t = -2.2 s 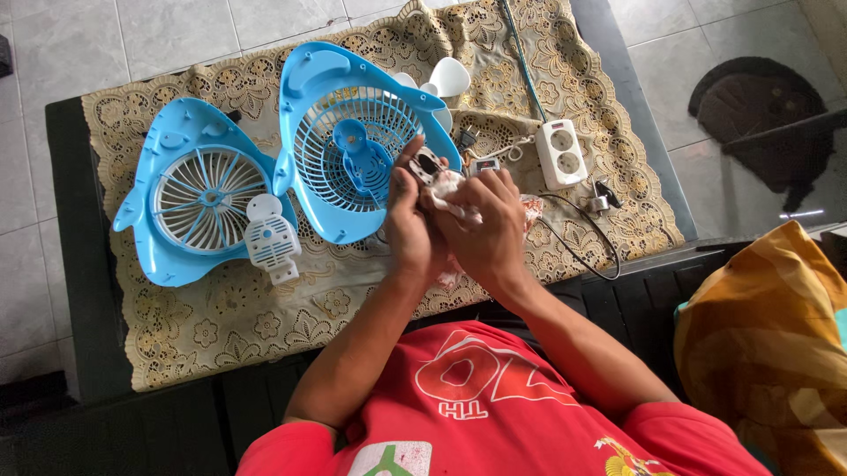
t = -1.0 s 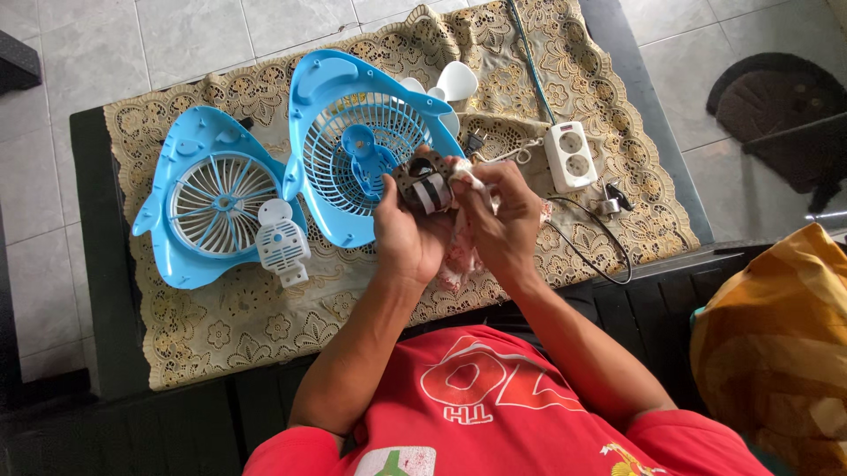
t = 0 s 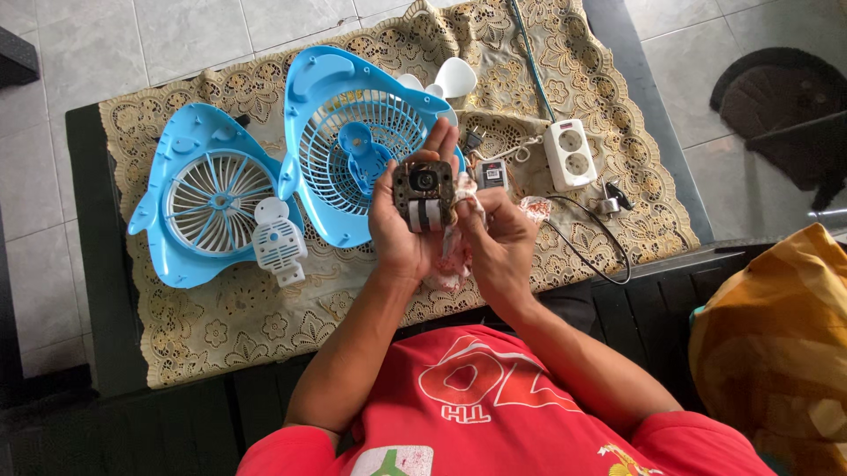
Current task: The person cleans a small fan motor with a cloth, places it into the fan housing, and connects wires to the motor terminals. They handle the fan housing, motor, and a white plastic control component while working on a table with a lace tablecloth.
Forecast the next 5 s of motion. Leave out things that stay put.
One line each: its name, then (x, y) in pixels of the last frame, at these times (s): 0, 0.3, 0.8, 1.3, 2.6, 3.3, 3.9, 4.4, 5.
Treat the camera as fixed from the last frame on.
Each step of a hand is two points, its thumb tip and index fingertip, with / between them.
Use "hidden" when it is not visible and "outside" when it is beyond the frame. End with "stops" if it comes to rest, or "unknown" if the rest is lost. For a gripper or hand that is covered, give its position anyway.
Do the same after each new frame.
small metal fan motor: (423, 193) (444, 212) (450, 211) (443, 207) (442, 221) (454, 217) (454, 208) (477, 223) (477, 223)
white and orange patterned cloth: (458, 238) (467, 227) (480, 228) (473, 243) (485, 249) (476, 248) (502, 234) (504, 235) (512, 237)
left hand: (393, 162)/(434, 153) (407, 177)/(455, 178) (418, 176)/(467, 175) (398, 166)/(445, 173) (414, 176)/(465, 186) (427, 173)/(472, 186) (411, 178)/(459, 187) (438, 188)/(488, 198) (438, 193)/(488, 183)
right hand: (465, 203)/(462, 214) (487, 161)/(478, 170) (494, 203)/(478, 194) (478, 187)/(467, 172) (477, 215)/(468, 208) (478, 212)/(468, 189) (479, 257)/(482, 182) (534, 249)/(514, 164) (546, 235)/(517, 157)

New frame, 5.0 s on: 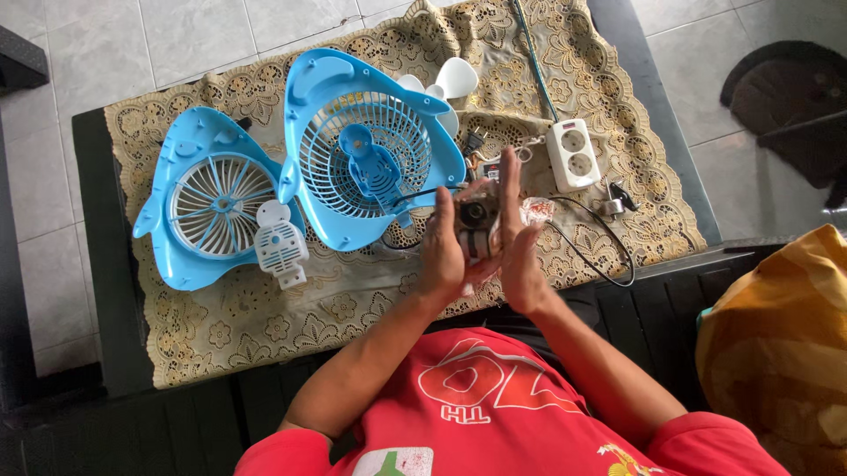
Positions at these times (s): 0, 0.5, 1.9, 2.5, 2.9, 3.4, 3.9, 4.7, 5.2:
small metal fan motor: (476, 222) (474, 221) (403, 228) (396, 224) (409, 224) (418, 226) (417, 225) (417, 236) (372, 246)
white and orange patterned cloth: (510, 235) (506, 238) (693, 46) (573, 70) (544, 116) (513, 123) (516, 125) (517, 131) (496, 86)
left hand: (436, 192)/(487, 181) (433, 192)/(478, 178) (362, 198)/(420, 203) (354, 196)/(406, 201) (369, 192)/(427, 187) (380, 194)/(424, 191) (378, 189)/(437, 189) (382, 195)/(437, 194) (330, 211)/(393, 204)
right hand: (543, 233)/(514, 155) (555, 208)/(527, 139) outside (586, 98)/(598, 79) (507, 178)/(518, 152) (461, 205)/(449, 181) (499, 189)/(491, 183) (518, 151)/(511, 147) (515, 118)/(516, 78)

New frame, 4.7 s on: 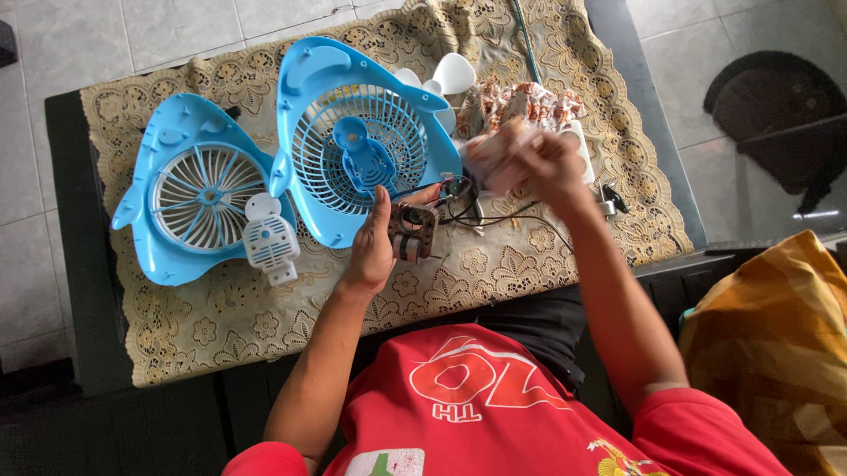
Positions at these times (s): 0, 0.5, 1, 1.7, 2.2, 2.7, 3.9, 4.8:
small metal fan motor: (413, 230) (371, 239) (358, 249) (352, 233) (401, 204) (409, 184) (453, 167) (459, 138)
white and orange patterned cloth: (516, 126) (494, 79) (524, 34) (538, 41) stops
blue rear fan housing with motor mount: (360, 140) (360, 140) (360, 140) (388, 162) (397, 163) stops
left hand: (379, 187)/(434, 188) (324, 202)/(388, 197) (303, 219)/(366, 211) (296, 198)/(367, 196) (353, 174)/(395, 174) (363, 156)/(397, 157) (407, 202)/(410, 168) (376, 123)/(383, 123)
right hand: (515, 146)/(508, 142) (511, 113)/(513, 73) (505, 61)/(517, 44) (466, 173)/(461, 169) (488, 155)/(501, 118) (404, 235)/(411, 134) (480, 158)/(423, 142) (455, 125)/(448, 111)

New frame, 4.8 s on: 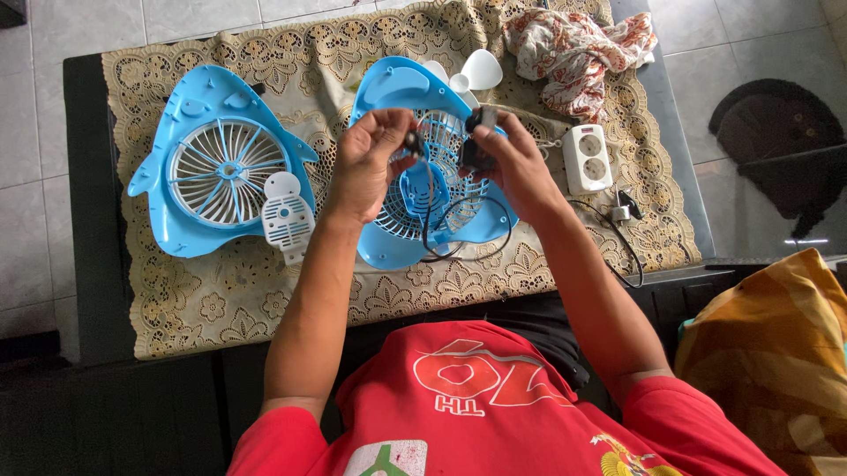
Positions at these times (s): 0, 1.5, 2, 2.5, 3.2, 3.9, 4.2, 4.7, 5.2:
small metal fan motor: (479, 143) (492, 135) (444, 183) (428, 194) (416, 197) stops
left hand: (404, 119)/(409, 120) (426, 163)/(419, 179) (414, 156)/(415, 153) (408, 165)/(405, 148) (409, 167)/(404, 147) (400, 169)/(400, 155) (403, 166)/(400, 152) (406, 162)/(404, 153) (431, 228)/(390, 185)
right hand: (482, 130)/(473, 114) (494, 124)/(490, 102) (424, 200)/(439, 156) (408, 219)/(426, 168) (401, 225)/(431, 177) (430, 159)/(431, 138) (427, 155)/(425, 142) (425, 152)/(423, 141) (419, 165)/(425, 150)

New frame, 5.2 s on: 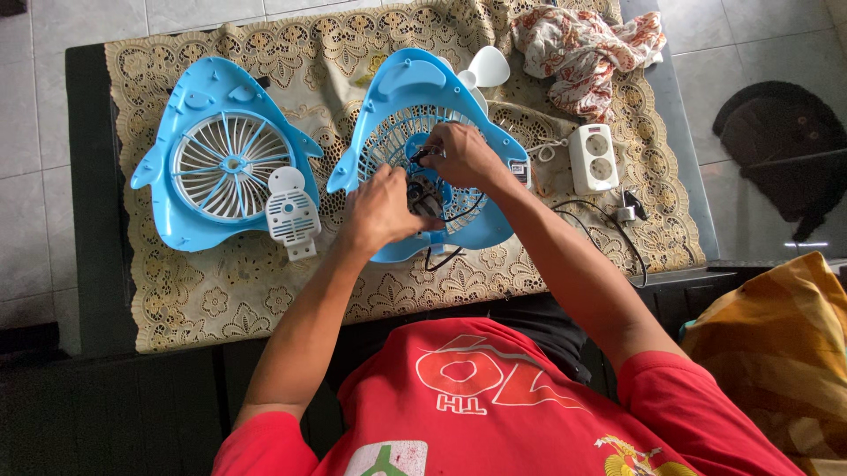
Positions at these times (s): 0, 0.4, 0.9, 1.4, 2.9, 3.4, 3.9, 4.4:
black power plug with cord: (634, 204) (634, 204) (634, 204) (634, 204) (634, 204) (634, 204) (637, 217) (662, 226)
left hand: (436, 229)/(395, 184) (425, 224)/(406, 183) (420, 218)/(419, 174) (424, 218)/(415, 176) (396, 206)/(379, 191) (422, 194)/(402, 167) (623, 256)/(633, 240) (648, 228)/(640, 221)
right hand: (424, 163)/(430, 148) (424, 156)/(427, 142) (433, 145)/(430, 138) (427, 142)/(423, 141) (599, 205)/(603, 190) (585, 220)/(592, 211) (651, 235)/(661, 226) (686, 242)/(696, 233)

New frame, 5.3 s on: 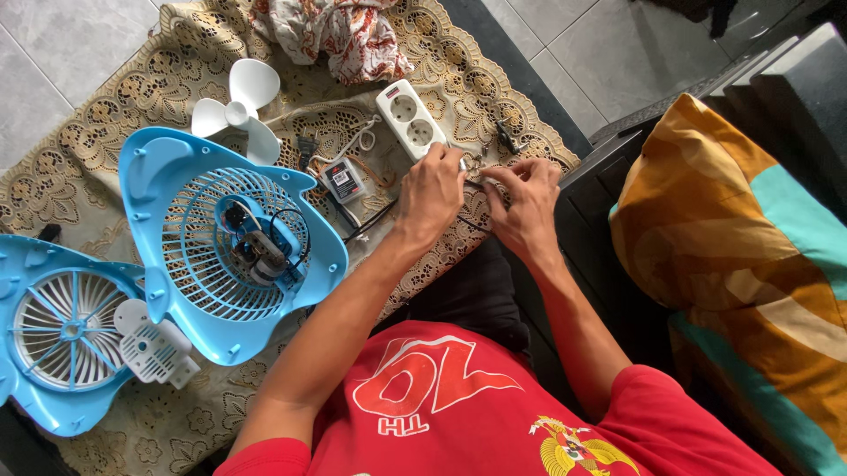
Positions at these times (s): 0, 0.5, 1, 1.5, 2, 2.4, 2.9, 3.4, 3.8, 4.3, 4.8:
blue rear fan housing with motor mount: (230, 243) (230, 243) (230, 243) (226, 249) (227, 186) (280, 109) (277, 148) (201, 227) (198, 228) (143, 266) (143, 266)
blue front fan cover with white grille: (66, 331) (66, 331) (66, 331) (66, 331) (66, 331) (66, 331) (66, 331) (66, 331) (68, 332) (72, 328) (57, 356)
thin clear-handled screwdriver: hidden hidden hidden hidden (240, 374) (270, 351) (117, 452) outside outside (19, 475) outside
left hand: (464, 171)/(457, 162) (454, 160)/(456, 158) (362, 259)/(347, 235) (216, 356)/(227, 354) (170, 391)/(196, 360) (245, 369)/(238, 353) (122, 456)/(129, 447) (86, 474)/(98, 474) (62, 434)/(66, 435) (85, 430)/(71, 439) (75, 460)/(70, 471)
right hand: (486, 189)/(484, 173) (484, 190)/(481, 170) (455, 180)/(457, 171) (300, 285)/(305, 276) (315, 222)/(307, 212) (364, 153)/(350, 152) (358, 184)/(342, 181) (279, 243)/(274, 247) (269, 236)/(264, 242) (205, 311)/(167, 302) (115, 439)/(61, 401)

